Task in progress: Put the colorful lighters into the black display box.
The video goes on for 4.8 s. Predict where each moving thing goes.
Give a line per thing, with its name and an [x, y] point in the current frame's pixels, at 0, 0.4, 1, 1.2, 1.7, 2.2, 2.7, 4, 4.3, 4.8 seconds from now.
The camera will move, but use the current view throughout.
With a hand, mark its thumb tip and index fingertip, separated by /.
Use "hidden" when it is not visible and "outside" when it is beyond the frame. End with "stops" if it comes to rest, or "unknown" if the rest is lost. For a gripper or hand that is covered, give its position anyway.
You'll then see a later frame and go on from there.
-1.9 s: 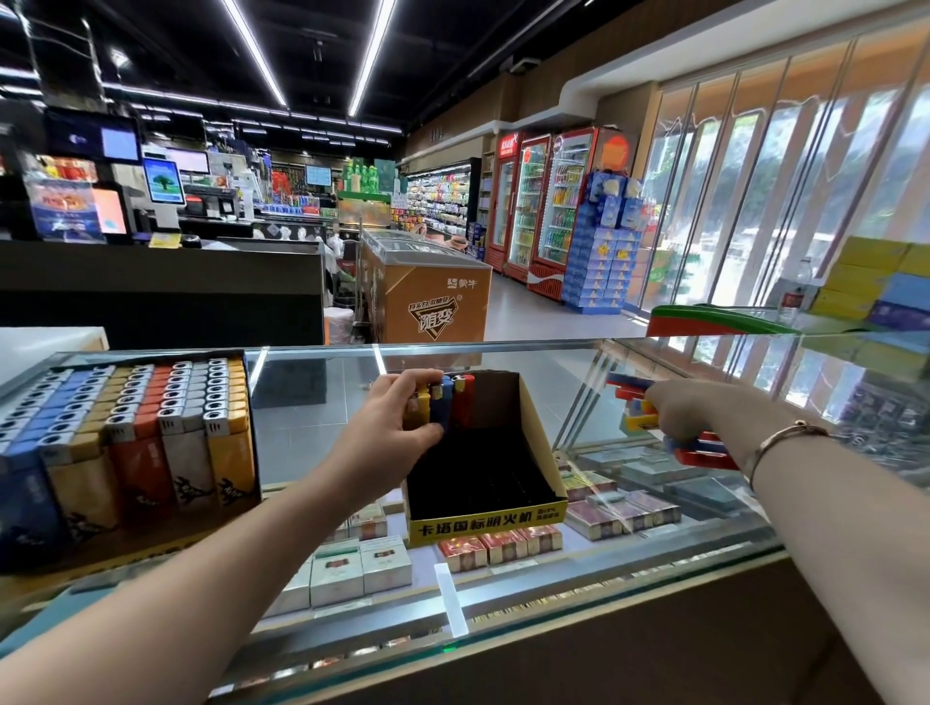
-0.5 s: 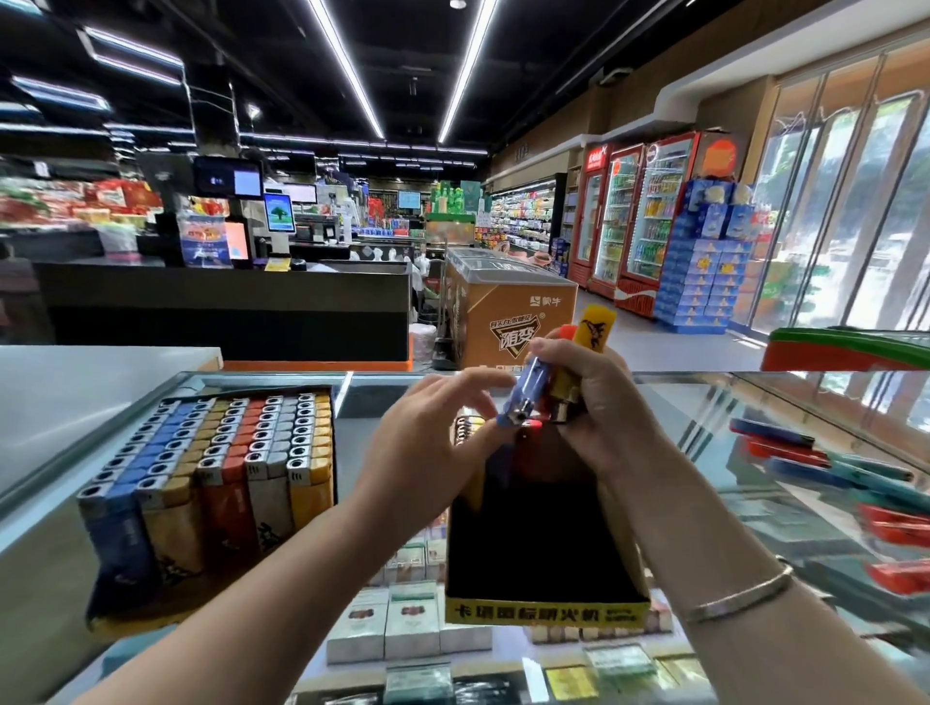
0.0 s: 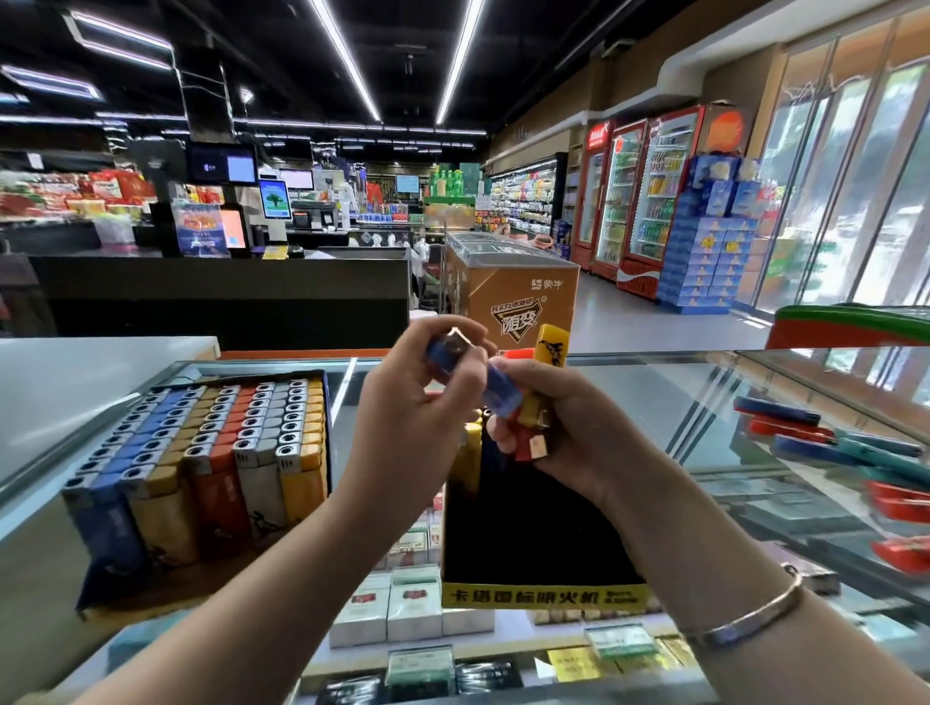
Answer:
black display box with yellow rim: [541, 532] [541, 532] [541, 517] [536, 518] [534, 518] [535, 516] [532, 524] [519, 520] stops
blue lighter: [474, 374] [492, 363] [498, 444] [494, 449] [491, 453] stops
red lighter: [525, 407] [540, 365] hidden hidden hidden [592, 352] [544, 361] [506, 437] stops
yellow lighter: [545, 372] [574, 358] [584, 358] [570, 363] [569, 361] [632, 349] [591, 359] [572, 375] stops
left hand: [479, 351]/[489, 339] [477, 362]/[478, 334] [511, 417]/[522, 388] [507, 420]/[514, 396] [496, 435]/[520, 408] [524, 423]/[522, 404] [532, 413]/[528, 391] [514, 412]/[517, 404] [513, 412]/[513, 406] [505, 434]/[523, 413]
right hand: [482, 371]/[482, 382] [508, 366]/[529, 360] [555, 382]/[568, 379] [541, 380]/[553, 371] [541, 382]/[555, 375] [584, 314]/[590, 316] [550, 333]/[546, 338] [545, 415]/[540, 404] stops

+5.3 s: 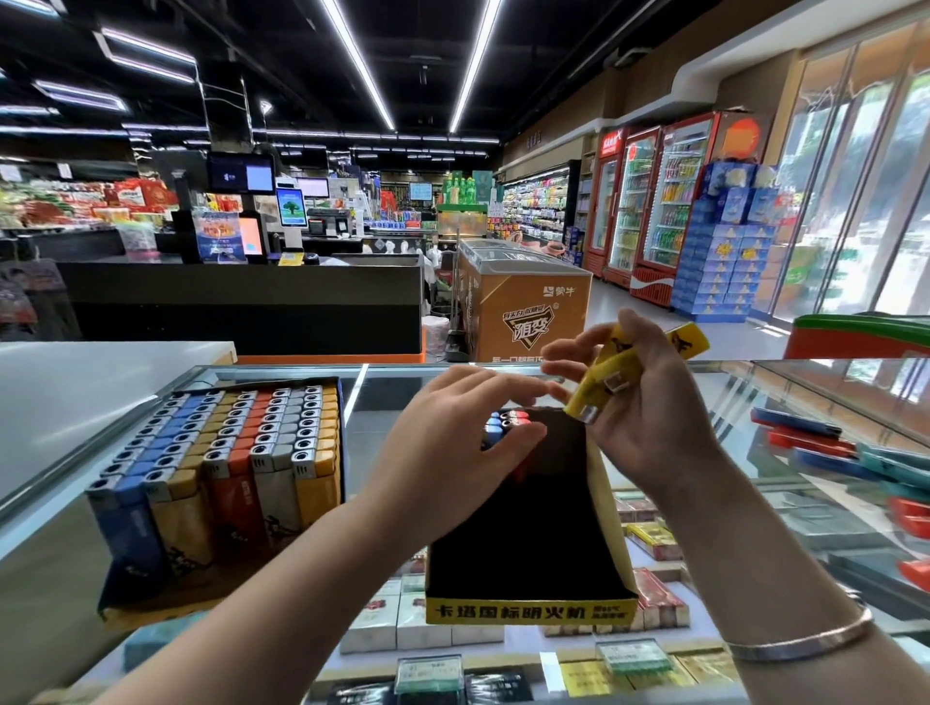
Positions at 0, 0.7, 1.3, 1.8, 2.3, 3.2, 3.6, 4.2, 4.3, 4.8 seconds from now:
black display box with yellow rim: [527, 529] [527, 529] [543, 525] [573, 511] [569, 508] stops
yellow lighter: [603, 381] [512, 365] [499, 429] [503, 459] [496, 460] [495, 457] [495, 455] hidden hidden hidden
yellow lighter: [654, 358] [631, 361] [567, 395] [589, 390] [590, 388] [595, 383] [554, 368] [503, 453] [498, 461] [495, 468]
left hand: [547, 429]/[556, 384] [474, 356]/[482, 332] [499, 396]/[521, 371] [512, 426]/[534, 407] [511, 428]/[520, 419] [552, 418]/[546, 401] [496, 370]/[508, 359] [519, 427]/[532, 415] [515, 434]/[529, 413] [508, 448]/[518, 433]
right hand: [612, 313]/[578, 347] [582, 322]/[550, 327] [530, 399]/[526, 419] [561, 389]/[560, 408] [562, 389]/[559, 408] [559, 331]/[485, 374] [541, 335]/[501, 349] [517, 403]/[523, 403] stops

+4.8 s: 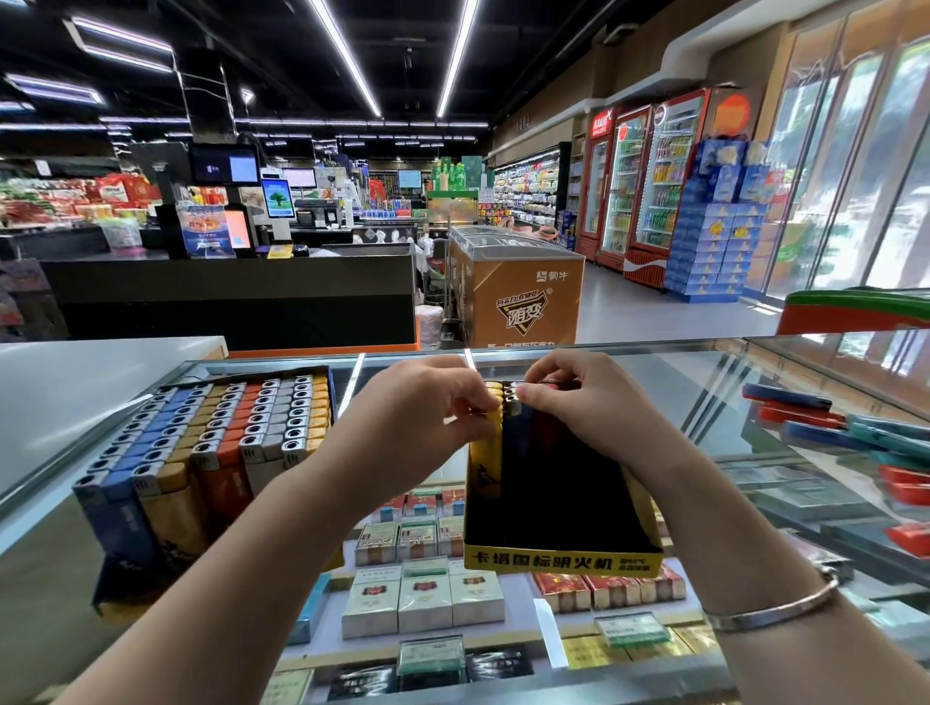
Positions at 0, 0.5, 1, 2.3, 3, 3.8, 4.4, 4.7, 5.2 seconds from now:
black display box with yellow rim: [559, 488] [549, 485] [566, 479] [621, 489] [671, 489] [725, 482] [728, 488] [685, 495] [629, 507]
yellow lighter: [485, 449] [480, 447] [519, 466] [519, 466] [519, 466] [519, 466] [519, 466] [519, 466] hidden
red lighter: hidden hidden hidden hidden hidden hidden hidden [811, 352] [634, 356]
red lighter: hidden hidden hidden hidden hidden hidden hidden [784, 374] [656, 371]
red lighter: hidden hidden hidden hidden hidden hidden hidden [808, 385] [639, 401]
left hand: [500, 430]/[509, 415] [494, 432]/[486, 420] [520, 488]/[507, 381] [572, 493]/[525, 391] [624, 485]/[568, 391] [682, 482]/[639, 395] [688, 492]/[645, 399] [643, 505]/[626, 377] [635, 440]/[612, 368]
right hand: [511, 386]/[518, 384] [511, 384]/[515, 384] [533, 373]/[534, 378] [853, 528]/[803, 508] outside outside/[901, 484] [883, 445]/[860, 441] [759, 335]/[759, 293] [644, 308]/[633, 317]

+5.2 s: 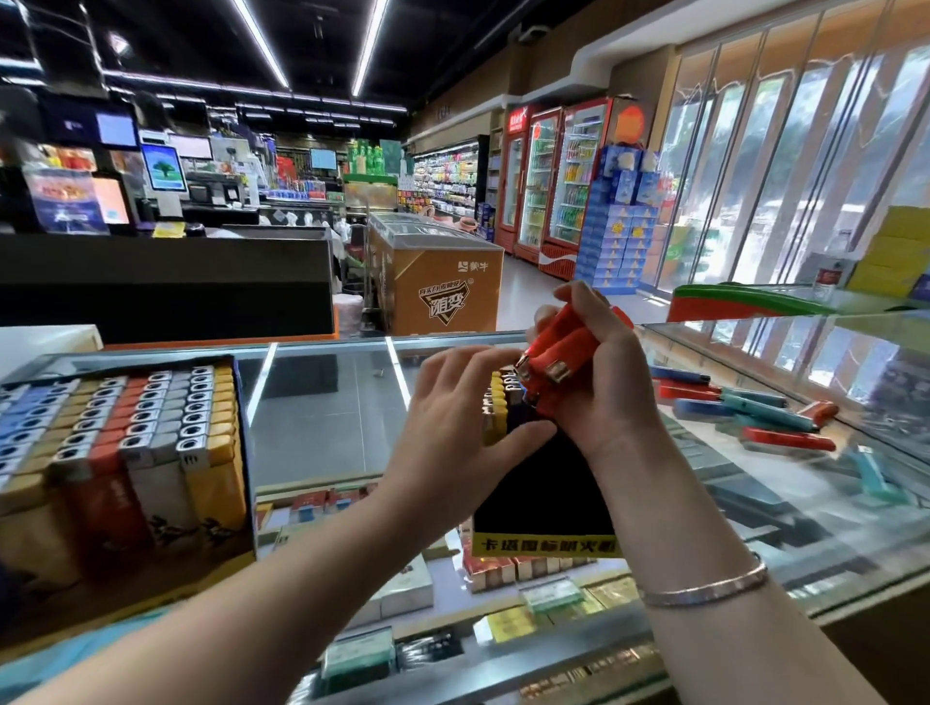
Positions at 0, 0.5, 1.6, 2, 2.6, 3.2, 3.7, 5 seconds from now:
black display box with yellow rim: [541, 487] [541, 487] [541, 487] [541, 487] [541, 487] [555, 480] [558, 481] [575, 476]
red lighter: [554, 337] [545, 356] [552, 419] [558, 406] [552, 418] hidden hidden hidden
red lighter: [573, 352] [580, 365] [637, 389] [635, 370] [568, 334] [550, 422] [551, 423] [562, 422]
red lighter: [558, 381] [567, 395] [650, 370] [665, 359] [629, 374] [614, 394] [614, 394] [587, 333]
left hand: [555, 417]/[533, 349] [545, 391]/[540, 351] [559, 390]/[563, 379] [577, 409]/[574, 368] [546, 327]/[537, 309] [556, 398]/[557, 381] [556, 401]/[556, 391] [560, 340]/[571, 308]
right hand: [561, 292]/[552, 300] [562, 302]/[534, 295] [643, 327]/[640, 327] [661, 307]/[655, 329] [618, 321]/[613, 321] [597, 347]/[583, 350] [594, 348]/[579, 355] [602, 303]/[582, 330]

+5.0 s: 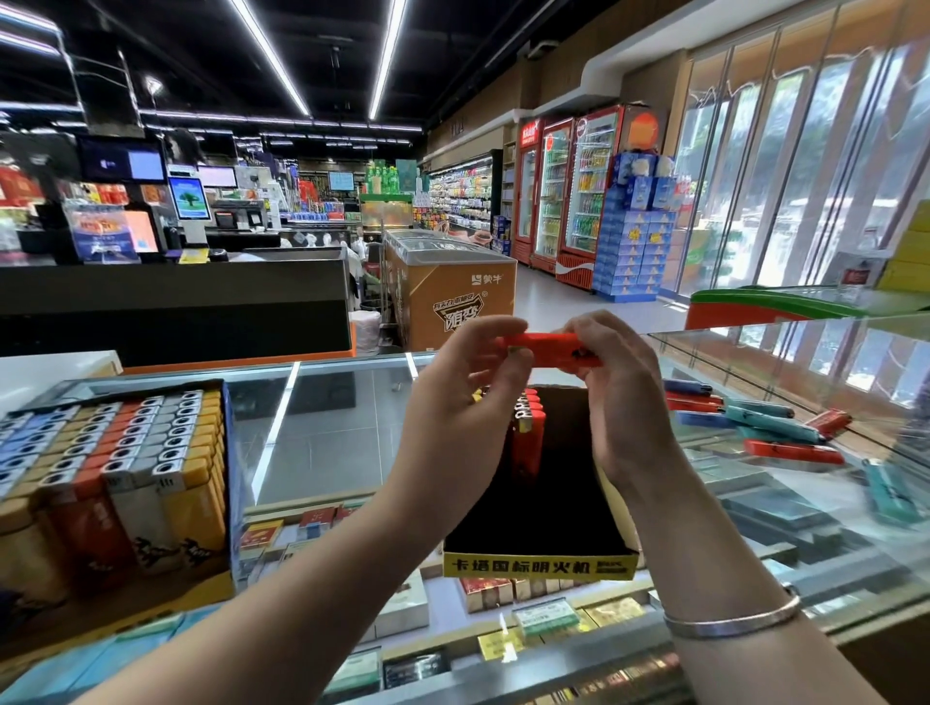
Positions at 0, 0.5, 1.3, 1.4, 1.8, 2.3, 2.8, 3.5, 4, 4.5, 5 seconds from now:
red lighter: [554, 350] [531, 432] [530, 450] [529, 450] [524, 452] [535, 451] stops
left hand: [526, 357]/[533, 326] [534, 397]/[553, 373] [532, 411]/[546, 395] [534, 413]/[546, 396] [525, 423]/[538, 409] [532, 436]/[541, 409] [536, 437]/[486, 363] [517, 452]/[483, 365] stops
right hand: [572, 319]/[551, 346] [548, 380]/[540, 385] [548, 377]/[539, 382] [548, 376]/[539, 383] [546, 374]/[538, 381] [548, 376]/[541, 383] [646, 363]/[631, 357] [667, 413]/[663, 421] [670, 404]/[654, 399] [667, 377]/[648, 380] [659, 387]/[642, 379]

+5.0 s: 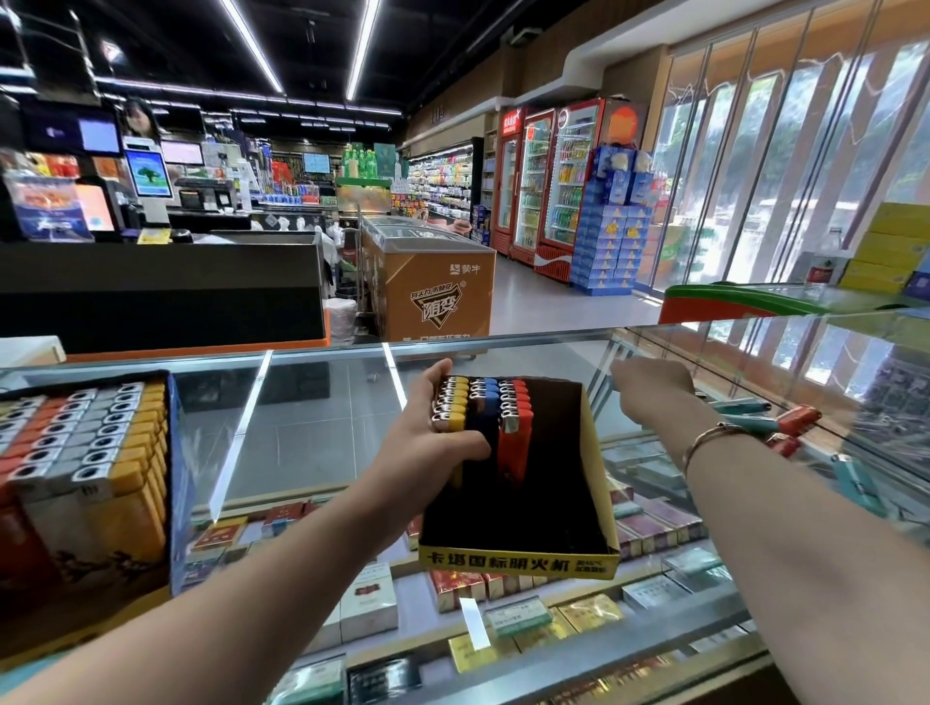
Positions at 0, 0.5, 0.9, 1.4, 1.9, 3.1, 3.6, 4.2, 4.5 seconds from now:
blue lighter: hidden [589, 350] [538, 311] [479, 330] [474, 404] [478, 447] [478, 447] hidden hidden
red lighter: hidden hidden [561, 354] [544, 362] [567, 369] [529, 355] [522, 355] [526, 426] [510, 451]
blue lighter: hidden hidden [585, 321] [564, 339] [594, 351] [563, 352] [554, 358] [568, 371] [565, 372]
left hand: [489, 447]/[464, 360] [494, 446]/[467, 356] [513, 414]/[474, 334] [469, 352]/[456, 316] [475, 366]/[496, 336] [535, 405]/[512, 361] [515, 392]/[516, 343] [529, 404]/[517, 372] [531, 428]/[528, 409]
right hand: [637, 382]/[620, 373] [599, 352]/[589, 349] [526, 296]/[545, 286] [505, 300]/[515, 309] [557, 287]/[566, 315] [535, 276]/[529, 309] [537, 276]/[518, 318] [561, 294]/[541, 335] [558, 295]/[537, 337]

